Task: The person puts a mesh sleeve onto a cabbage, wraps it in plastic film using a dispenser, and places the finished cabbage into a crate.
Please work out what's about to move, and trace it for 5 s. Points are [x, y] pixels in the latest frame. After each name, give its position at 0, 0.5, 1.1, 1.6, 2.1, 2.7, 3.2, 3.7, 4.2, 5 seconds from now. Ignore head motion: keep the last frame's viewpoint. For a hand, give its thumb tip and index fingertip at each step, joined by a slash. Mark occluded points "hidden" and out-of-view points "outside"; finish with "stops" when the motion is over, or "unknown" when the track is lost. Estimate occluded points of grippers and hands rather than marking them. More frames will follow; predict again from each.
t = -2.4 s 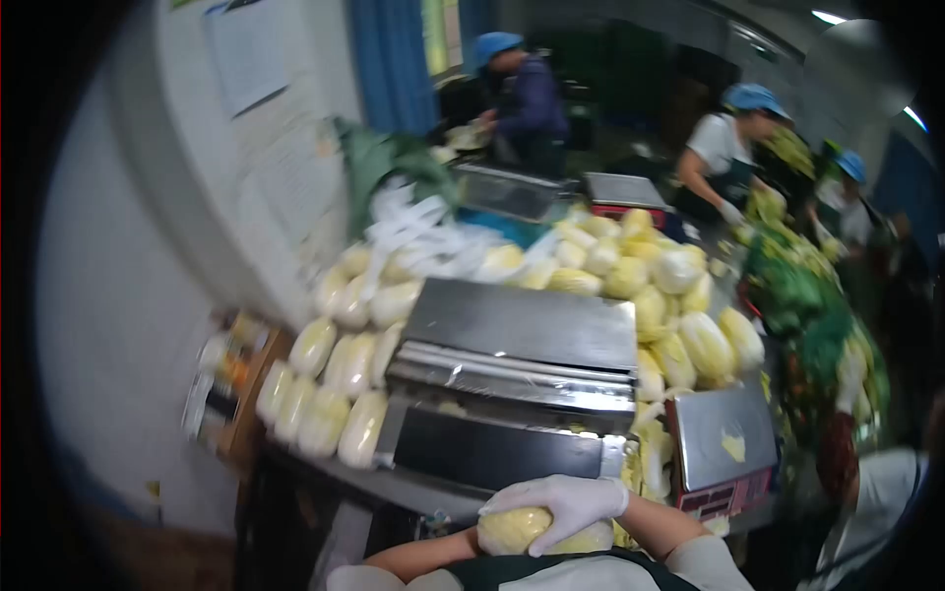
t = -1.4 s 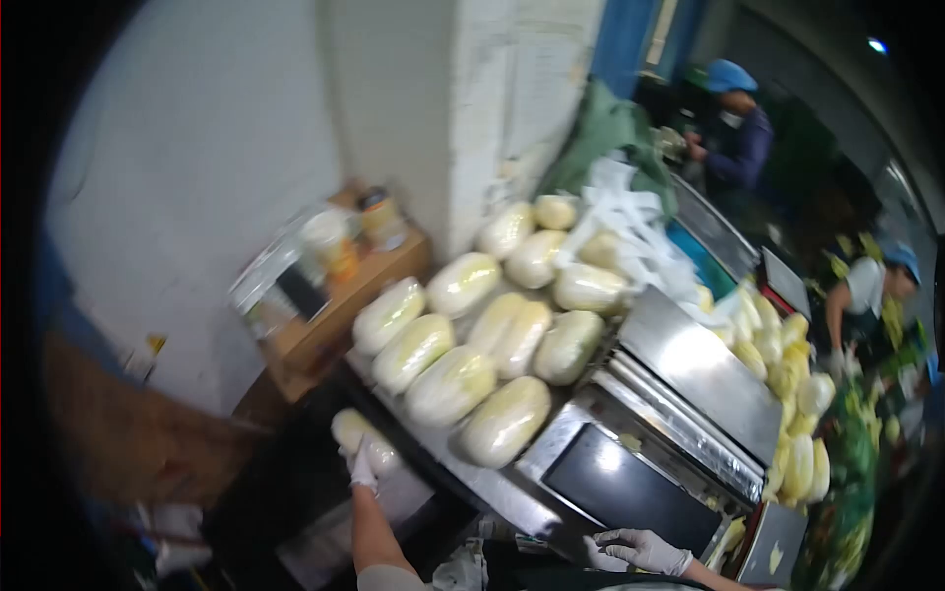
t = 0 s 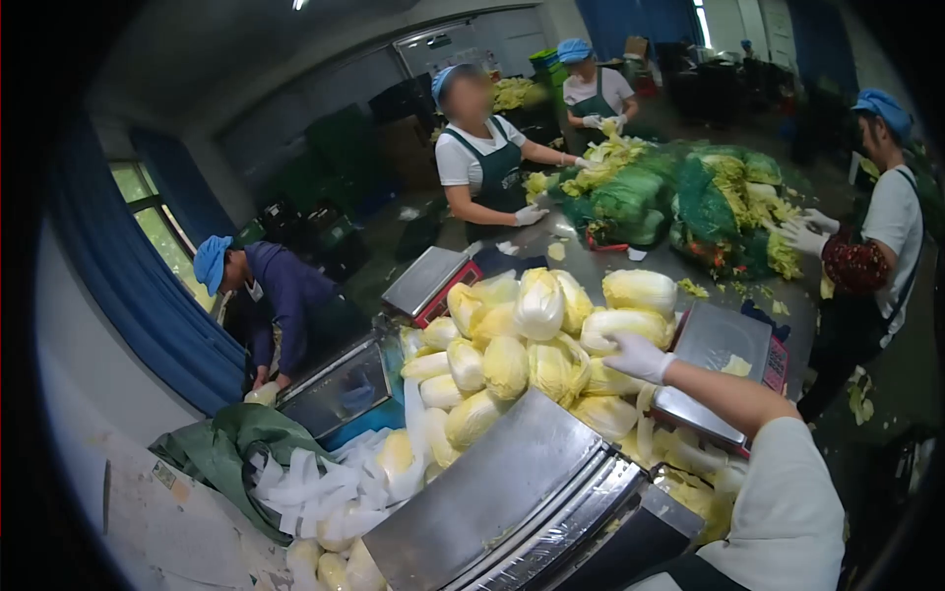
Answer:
pale yellow napa cabbage: [539, 303] [611, 328] [709, 364] [718, 384] [718, 384] [718, 384] [713, 383] [670, 482] outside [477, 511]
white foam mesh sleeve: hidden hidden [597, 582] [685, 558] [701, 557] [749, 500] [727, 396] [667, 499] outside [479, 510]

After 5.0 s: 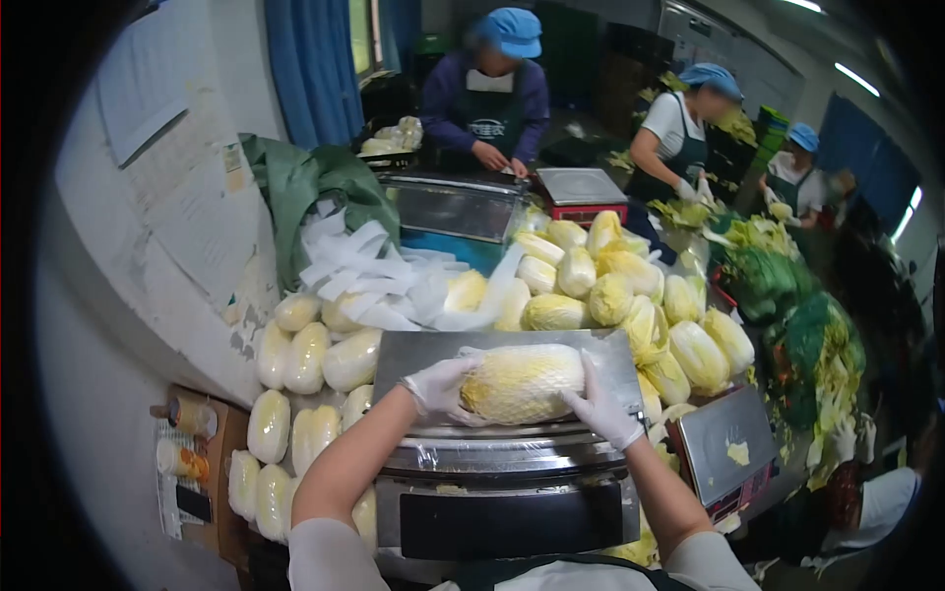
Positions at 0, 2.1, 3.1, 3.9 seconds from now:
pale yellow napa cabbage: [521, 384] [548, 533] outside [526, 578]
white foam mesh sleeve: [527, 384] [552, 534] outside [529, 585]
clear plastic film sheet: hidden [564, 534] outside [525, 582]
left hand: [479, 360]/[492, 372] [450, 547]/[467, 553] [603, 548]/[611, 550] outside/[500, 567]
right hand: [564, 395]/[583, 355] [642, 516]/[626, 531] [589, 542]/[567, 543] outside/[486, 547]

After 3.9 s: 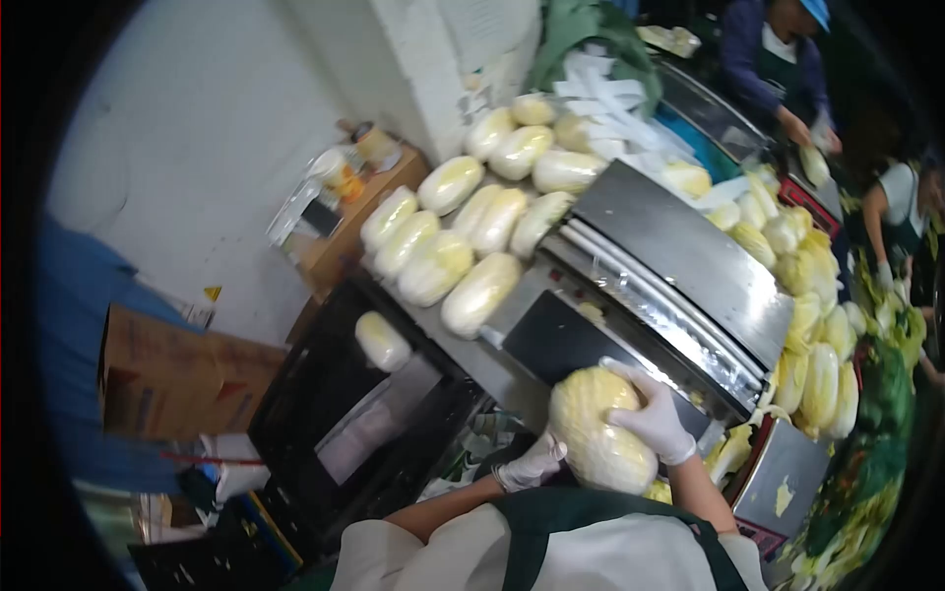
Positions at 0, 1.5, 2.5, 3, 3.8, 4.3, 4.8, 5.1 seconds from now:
pale yellow napa cabbage: [821, 387] [821, 387] [821, 387] [814, 420] [795, 478] stops
white foam mesh sleeve: hidden hidden hidden hidden [716, 382] [730, 464] [692, 540] [728, 525]
left hand: [560, 433]/[581, 408] [513, 183]/[518, 157] unknown
right hand: [600, 422]/[605, 366] [578, 457]/[571, 451] unknown

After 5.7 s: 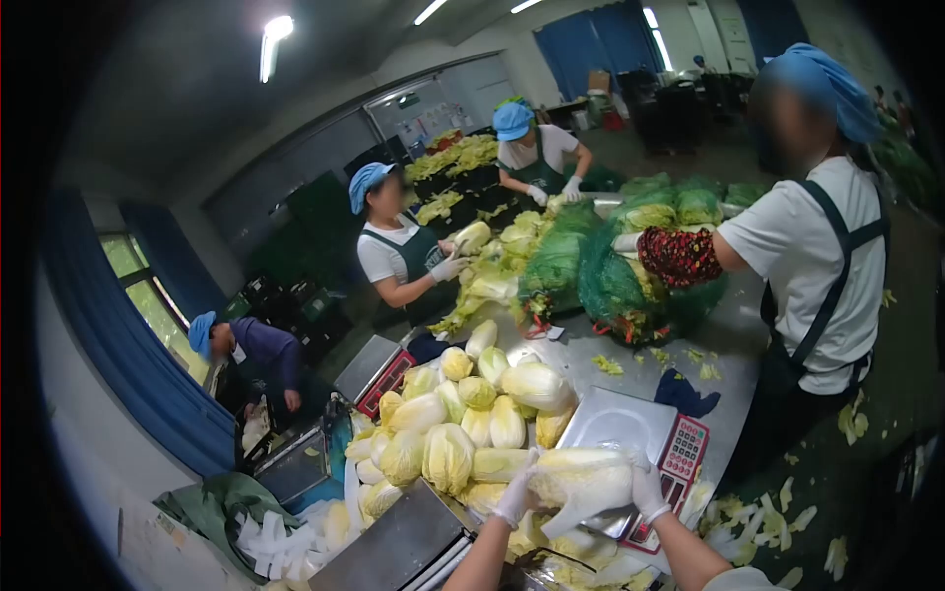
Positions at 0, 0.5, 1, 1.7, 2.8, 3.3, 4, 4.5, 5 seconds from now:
pale yellow napa cabbage: [582, 479] [446, 573] outside [365, 570] [366, 561] outside outside outside outside
white foam mesh sleeve: [588, 491] [431, 573] outside [366, 569] [365, 562] outside outside outside outside
clear plastic film sheet: hidden hidden hidden hidden [354, 546] outside outside outside outside
left hand: [536, 464]/[546, 462] [500, 571]/[482, 551] outside [332, 578]/[348, 569] [352, 590]/[326, 564] unknown
right hand: [636, 458]/[624, 458] [498, 564]/[463, 582] outside [380, 550]/[381, 526] [386, 522]/[367, 516] unknown

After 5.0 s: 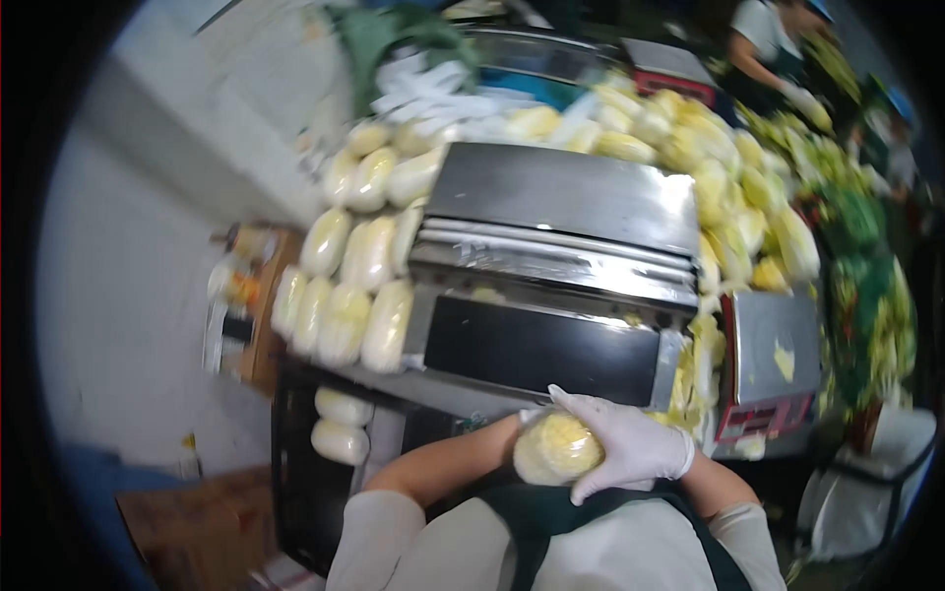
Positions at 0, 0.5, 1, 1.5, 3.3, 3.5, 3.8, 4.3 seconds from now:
pale yellow napa cabbage: [558, 448] [386, 422] [331, 476] [322, 467] stops
pale yellow napa cabbage: [793, 244] [793, 244] [793, 244] [793, 244] hidden [782, 330] [789, 340] [789, 340]
white foam mesh sleeve: [558, 448] [386, 422] [331, 476] [322, 467] stops
white foam mesh sleeve: hidden hidden hidden hidden hidden [577, 167] [701, 312] [695, 455]
clear plastic film sheet: [558, 448] [378, 425] [334, 476] hidden hidden hidden hidden hidden
left hand: [581, 431]/[607, 432] [400, 444]/[385, 410] [326, 475]/[326, 478] [294, 431]/[274, 430] unknown
right hand: [580, 482]/[566, 395] [381, 436]/[370, 374] [454, 465]/[439, 432] [466, 447]/[475, 420] unknown

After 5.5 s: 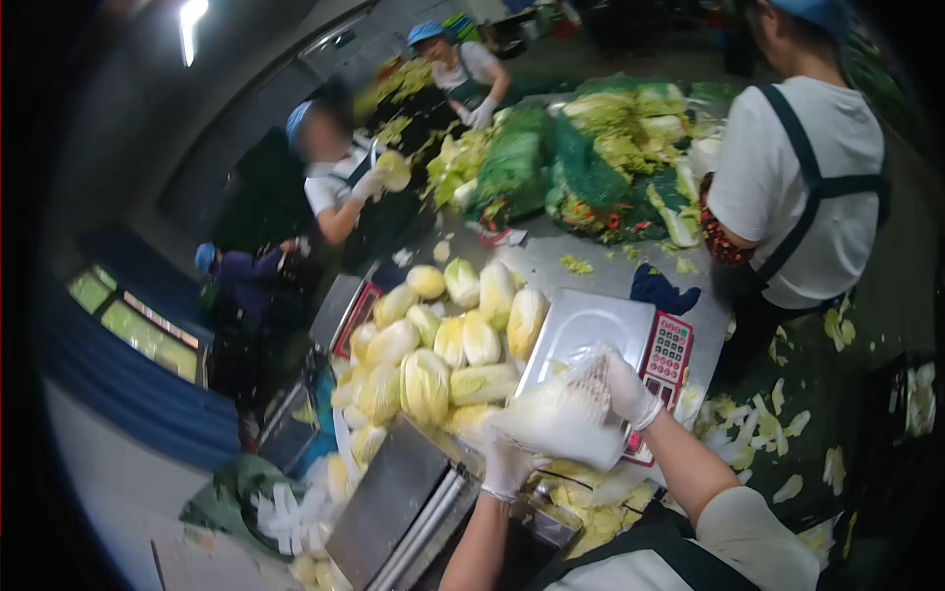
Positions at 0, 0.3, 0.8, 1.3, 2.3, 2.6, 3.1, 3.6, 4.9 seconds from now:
pale yellow napa cabbage: [558, 414] [470, 508] outside [363, 540] [330, 540] [366, 517] hidden hidden outside
white foam mesh sleeve: [561, 424] [467, 535] outside [359, 543] [330, 540] [366, 517] hidden hidden outside
clear plastic film sheet: hidden hidden hidden hidden [356, 557] [371, 515] hidden hidden outside
left hand: [491, 417]/[521, 404] [446, 504]/[477, 475] [414, 587]/[429, 571] [337, 544]/[352, 533] [322, 579]/[327, 574] [379, 553]/[343, 524] unknown
right hand: [600, 352]/[573, 366] [510, 517]/[483, 535] [455, 547]/[448, 556] [365, 515]/[359, 494] [370, 518]/[366, 516] [394, 495]/[367, 479] unknown

